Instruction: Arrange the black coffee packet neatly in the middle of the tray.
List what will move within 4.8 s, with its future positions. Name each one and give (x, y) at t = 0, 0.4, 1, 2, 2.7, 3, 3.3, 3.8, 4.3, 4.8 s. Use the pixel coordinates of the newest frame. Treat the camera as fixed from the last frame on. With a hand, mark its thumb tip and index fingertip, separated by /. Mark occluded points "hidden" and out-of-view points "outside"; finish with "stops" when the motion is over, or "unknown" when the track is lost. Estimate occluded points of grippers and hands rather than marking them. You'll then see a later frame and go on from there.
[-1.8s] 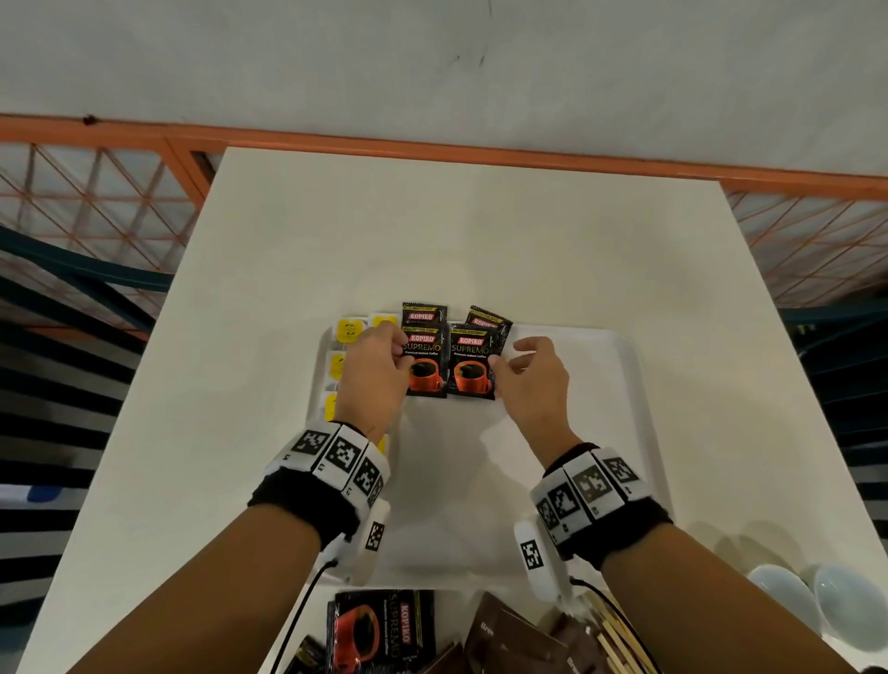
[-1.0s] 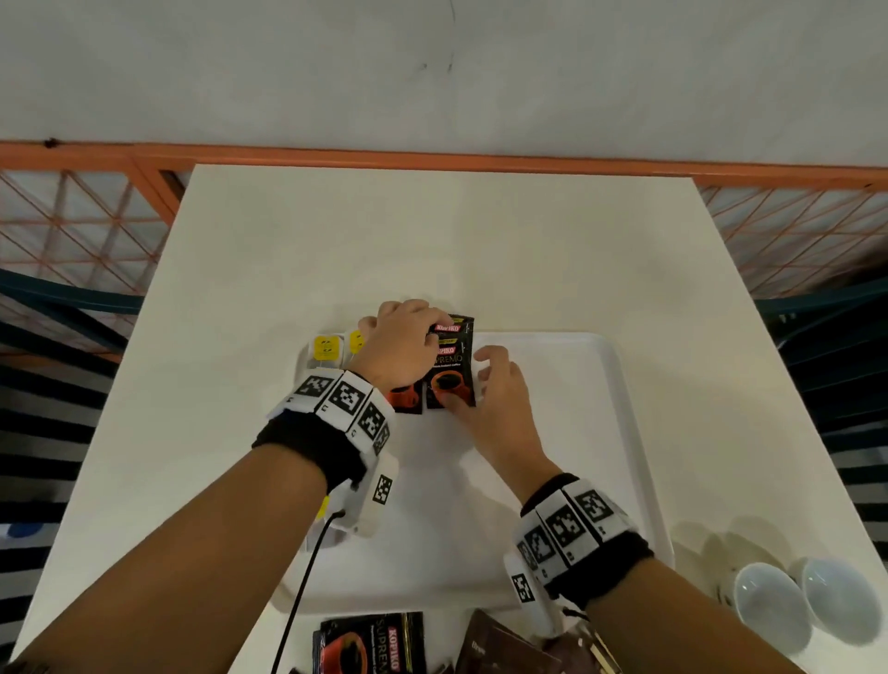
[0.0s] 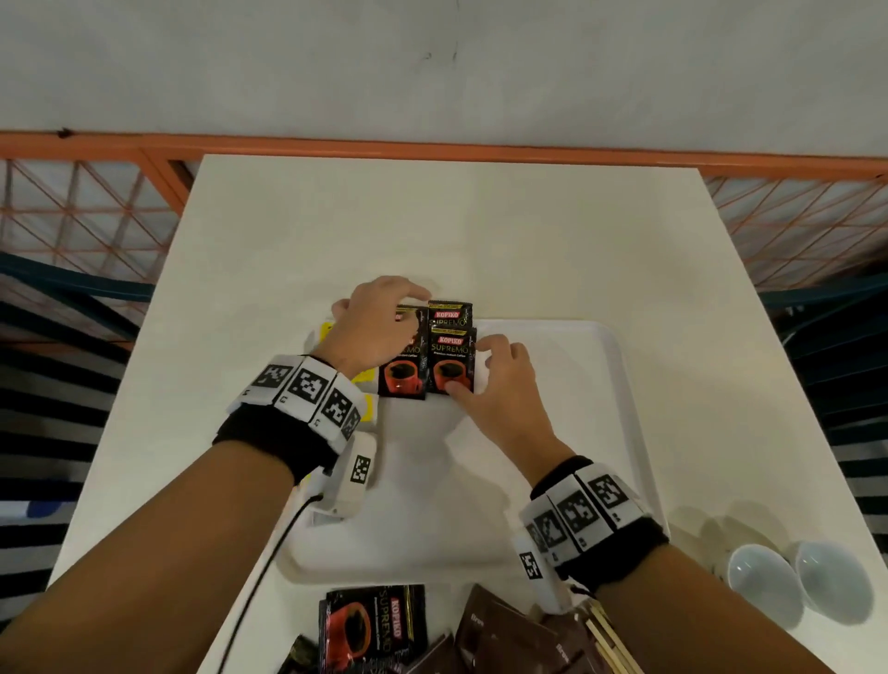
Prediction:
black coffee packet: hidden hidden hidden outside (376, 601) (410, 556) (412, 485) (410, 400) (403, 389) (403, 388)
black coffee packet: hidden hidden hidden hidden hidden hidden hidden (307, 535) (327, 528) (358, 504)
black coffee packet: hidden hidden outside outside (264, 666) (335, 657) (351, 568) (255, 512) (280, 505) (307, 493)
left hand: (409, 307)/(435, 295) (288, 567)/(304, 557) outside outside/(240, 627) (269, 661)/(287, 642) (340, 668)/(359, 623) (354, 567)/(363, 553) (257, 516)/(269, 486) (280, 510)/(273, 475) (305, 499)/(290, 451)
right hand: (449, 377)/(476, 343) (433, 539)/(434, 521) outside/(378, 672) outside (397, 613)/(389, 589) (432, 554)/(420, 549) (405, 523)/(380, 508) (424, 399)/(430, 387) (417, 391)/(431, 373) (424, 381)/(429, 375)

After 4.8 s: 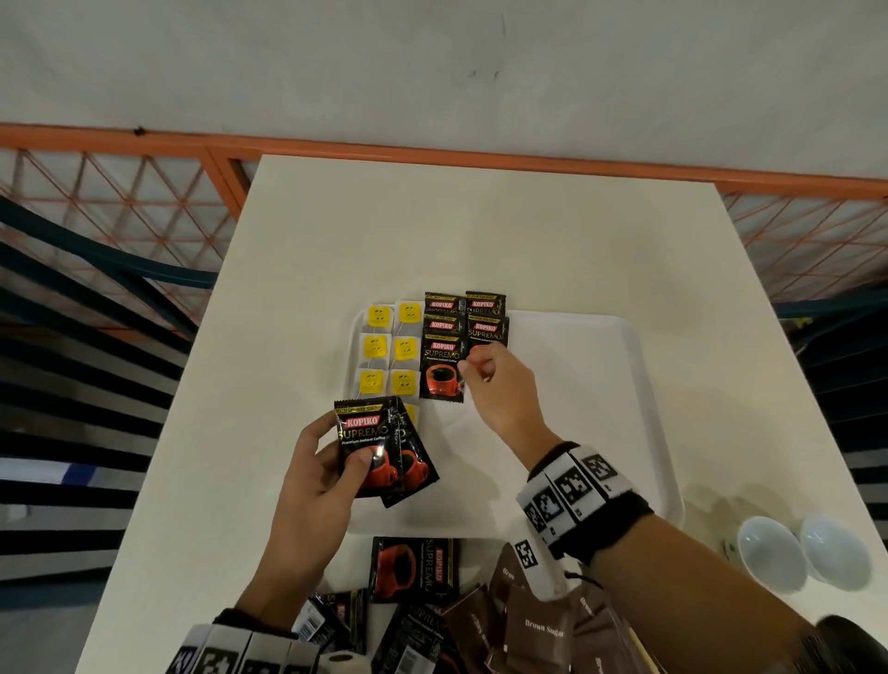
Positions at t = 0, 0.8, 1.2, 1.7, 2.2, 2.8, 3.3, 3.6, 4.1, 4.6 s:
black coffee packet: (409, 459) (498, 365) (491, 362) stops
black coffee packet: (368, 445) (383, 459) (387, 472) (393, 522) (454, 591) (419, 614) (448, 579) (450, 582) (470, 543) (472, 506)
left hand: (366, 449)/(353, 408) (381, 462)/(388, 446) (384, 476)/(387, 457) (387, 530)/(389, 542) outside/(408, 608) (373, 644)/(380, 615) outside/(315, 601) (310, 656)/(300, 643) (380, 586)/(379, 566) (416, 565)/(412, 544)
right hand: (464, 359)/(467, 355) (506, 375)/(507, 371) (497, 368)/(517, 362) (411, 532)/(412, 530) (471, 599)/(478, 603) (433, 628)/(432, 623) (467, 589)/(453, 569) (465, 591)/(451, 584) (478, 584)/(445, 511) (468, 517)/(470, 488)

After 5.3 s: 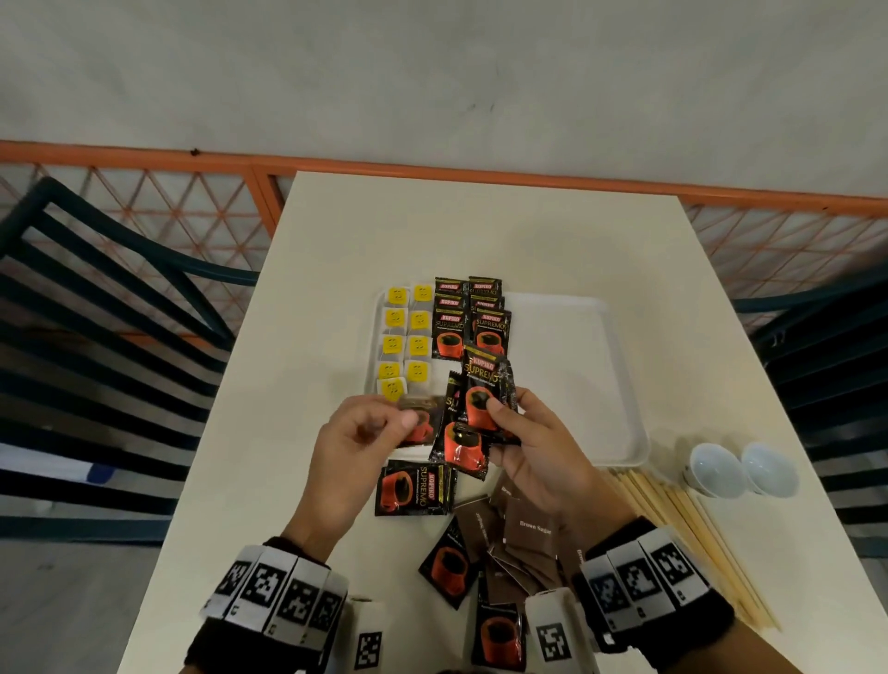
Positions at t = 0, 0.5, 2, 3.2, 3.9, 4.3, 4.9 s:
black coffee packet: (484, 393) (446, 392) (449, 350) stops
black coffee packet: hidden hidden (397, 409) (493, 357) (489, 351) stops
black coffee packet: hidden hidden (390, 375) (415, 388) (425, 394) (449, 375) (449, 380)
black coffee packet: hidden hidden (361, 395) (377, 390) (392, 392) (380, 411) (411, 414)
left hand: (416, 410)/(414, 414) (417, 400)/(440, 395) (393, 404)/(393, 387) (403, 391)/(406, 372) (410, 392)/(418, 374) (384, 406)/(395, 391) (413, 415)/(415, 401)
right hand: (488, 402)/(479, 387) (456, 403)/(449, 400) (461, 353)/(466, 364) (500, 366)/(511, 365) (439, 410)/(438, 407) (457, 385)/(468, 380) (444, 401)/(436, 417)

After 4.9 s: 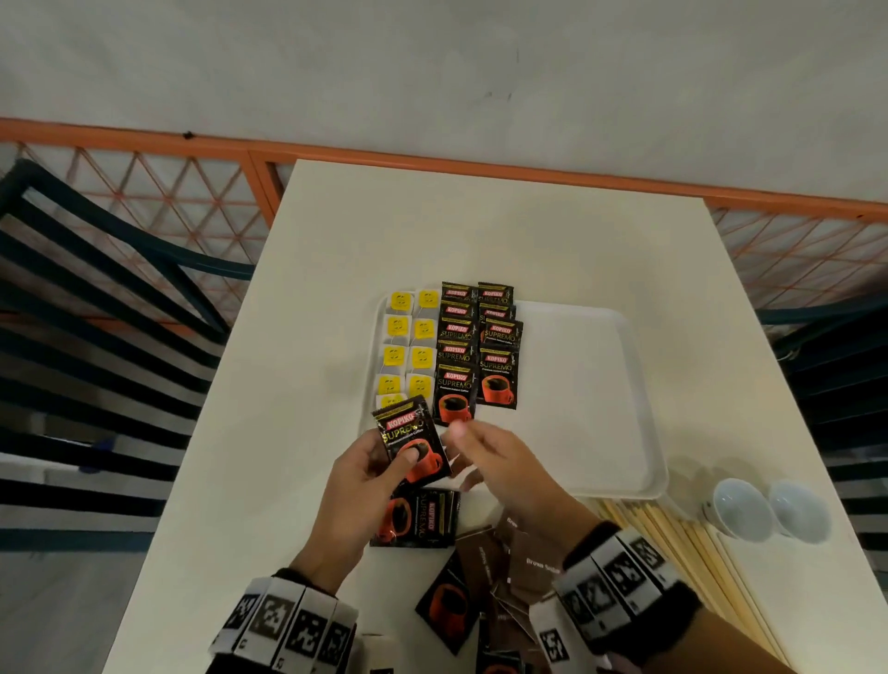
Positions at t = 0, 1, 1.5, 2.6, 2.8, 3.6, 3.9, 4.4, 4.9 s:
black coffee packet: (412, 441) (499, 395) (498, 387) stops
black coffee packet: hidden hidden hidden hidden hidden outside (625, 634) (637, 599) (562, 603)
black coffee packet: hidden hidden (496, 532) hidden hidden hidden (481, 536) (476, 524) (455, 497)
black coffee packet: hidden hidden hidden hidden hidden (433, 519) (430, 517) (429, 519) (419, 485)
left hand: (414, 445)/(417, 429) (401, 516)/(414, 499) (459, 590)/(438, 561) (378, 559)/(389, 527) (387, 567)/(394, 496) (439, 525)/(463, 511) (474, 536)/(455, 536) (466, 526)/(463, 536) (456, 494)/(471, 489)
right hand: (449, 428)/(439, 444) (505, 417)/(509, 422) (495, 535)/(486, 503) outside/(432, 617) outside/(425, 599) (469, 552)/(483, 547) (506, 543)/(524, 517) (507, 504)/(490, 490) (493, 457)/(468, 450)

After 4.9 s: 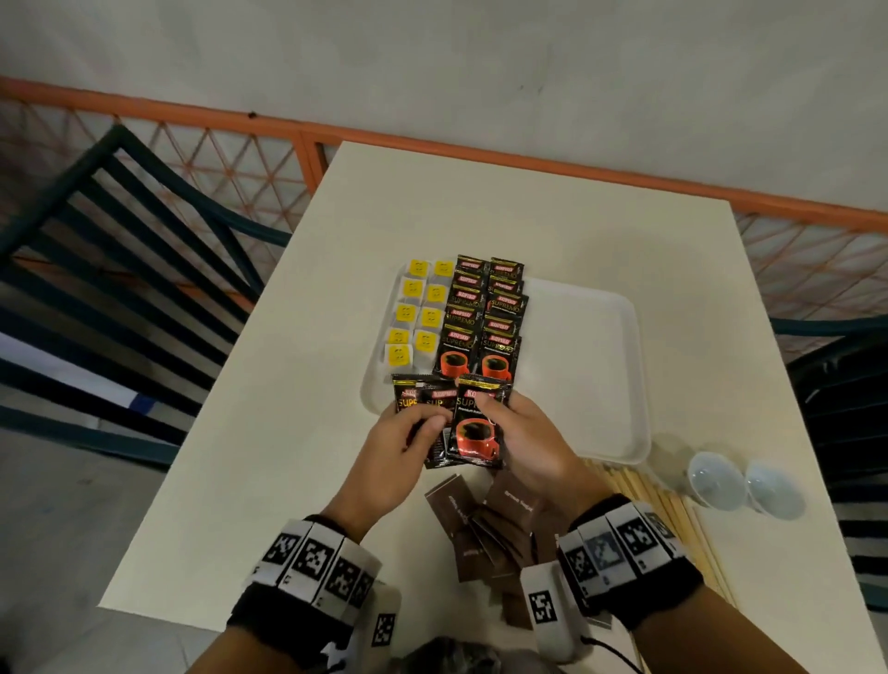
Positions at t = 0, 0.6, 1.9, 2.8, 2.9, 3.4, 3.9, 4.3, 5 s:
black coffee packet: (479, 421) (464, 389) (454, 354) stops
black coffee packet: (438, 421) (379, 410) (470, 395) (500, 377) (500, 378) (493, 378) (496, 358) stops
black coffee packet: (408, 406) (344, 391) (389, 389) (400, 396) (403, 395) (421, 398) (477, 391) (494, 398) (494, 393)
black coffee packet: hidden hidden (411, 398) (420, 400) (423, 399) (428, 390) (433, 382) (447, 388) (448, 390)
left hand: (439, 418)/(453, 415) (361, 406)/(385, 402) (395, 392)/(416, 376) (404, 395)/(422, 381) (408, 396)/(419, 376) (425, 396)/(417, 346) (422, 378)/(421, 359) (440, 386)/(433, 376) (512, 499)/(510, 450)
right hand: (476, 391)/(456, 385) (473, 391)/(470, 404) (463, 395)/(464, 379) (505, 391)/(509, 387) (505, 388)/(510, 386) (497, 374)/(515, 371) (494, 403)/(493, 400) (510, 405)/(514, 402) (543, 444)/(543, 445)

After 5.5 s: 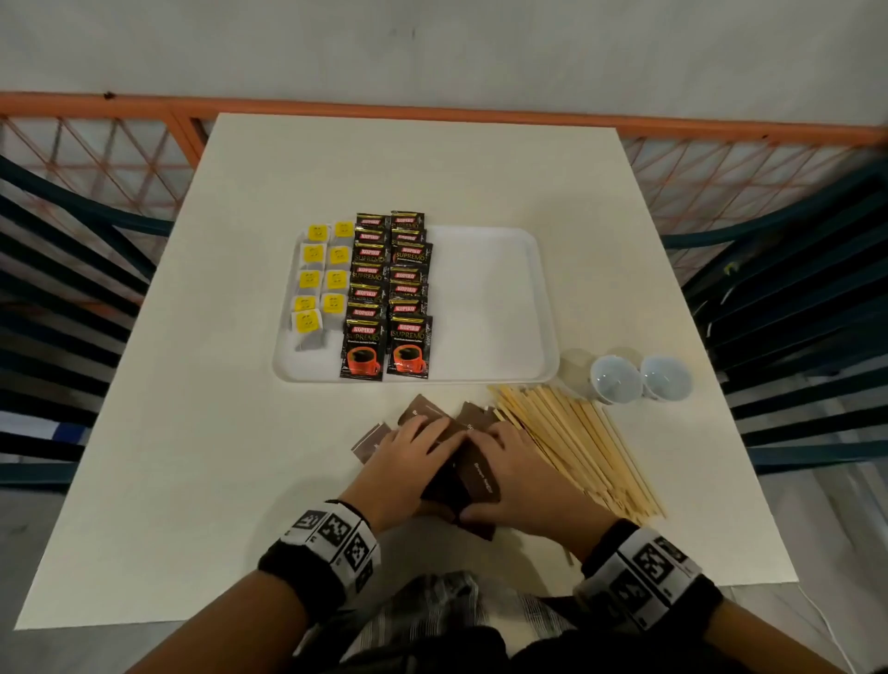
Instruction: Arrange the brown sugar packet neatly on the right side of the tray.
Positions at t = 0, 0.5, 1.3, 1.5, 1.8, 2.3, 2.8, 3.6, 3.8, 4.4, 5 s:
bunch of brown sugar packets: (447, 456) (437, 431) (389, 401) (383, 399) (372, 392) (390, 378) (410, 362) (309, 323) (313, 316) (328, 301) (370, 296)
brown sugar packet: hidden hidden hidden hidden hidden hidden (456, 335) (462, 231) (453, 220) (443, 227) (433, 191)
left hand: (444, 520)/(458, 439) (411, 441)/(423, 415) (368, 393)/(385, 374) (364, 382)/(379, 366) (366, 372)/(386, 354) (414, 341)/(445, 346) (415, 326)/(428, 308) (300, 302)/(320, 282) (302, 293)/(332, 275) (319, 286)/(341, 274) (374, 274)/(397, 266)
right hand: (458, 508)/(462, 431) (460, 444)/(456, 409) (417, 405)/(417, 384) (405, 400)/(405, 373) (371, 381)/(376, 358) (399, 395)/(396, 344) (437, 356)/(439, 298) (478, 229)/(474, 226) (468, 220)/(468, 213) (459, 222)/(465, 216) (367, 283)/(377, 274)

